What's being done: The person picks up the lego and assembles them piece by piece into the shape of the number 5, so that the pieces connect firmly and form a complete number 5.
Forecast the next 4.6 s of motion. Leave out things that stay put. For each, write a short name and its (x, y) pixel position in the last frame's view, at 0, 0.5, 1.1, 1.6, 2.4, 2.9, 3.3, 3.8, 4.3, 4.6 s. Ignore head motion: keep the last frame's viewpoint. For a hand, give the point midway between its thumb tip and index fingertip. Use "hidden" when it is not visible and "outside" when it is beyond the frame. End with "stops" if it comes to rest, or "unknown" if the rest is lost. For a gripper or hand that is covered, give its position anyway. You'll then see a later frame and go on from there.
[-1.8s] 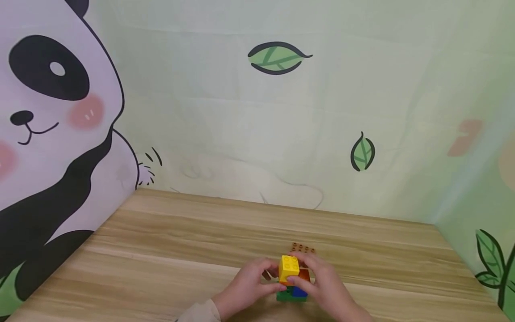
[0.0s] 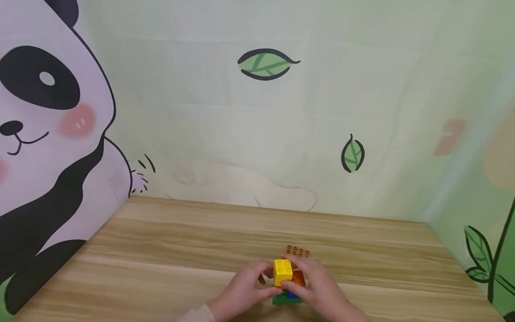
left hand: (277, 272) (278, 268) (277, 262) stops
right hand: (275, 260) (284, 253) (294, 241) (294, 237) (290, 242) (289, 245) (290, 245) (292, 240) stops

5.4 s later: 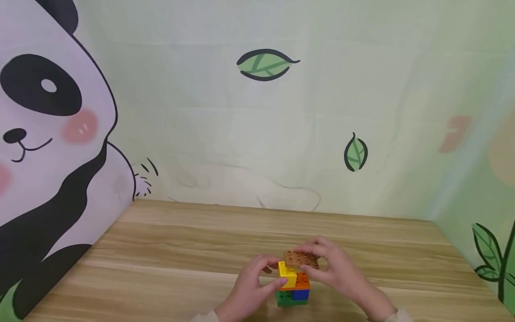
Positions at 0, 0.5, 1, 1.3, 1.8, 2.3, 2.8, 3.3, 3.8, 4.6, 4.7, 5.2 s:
right hand: (290, 252) (286, 257) (283, 257) (282, 257) (282, 257) (282, 259) (282, 260) (283, 261) (287, 253) (310, 251) (313, 252) (306, 266)

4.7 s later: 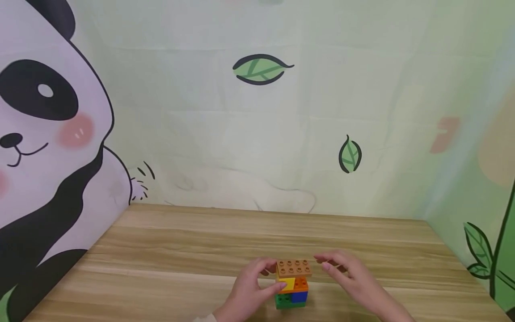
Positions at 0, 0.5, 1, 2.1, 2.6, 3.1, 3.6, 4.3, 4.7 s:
right hand: (309, 253) (303, 267) (296, 273) stops

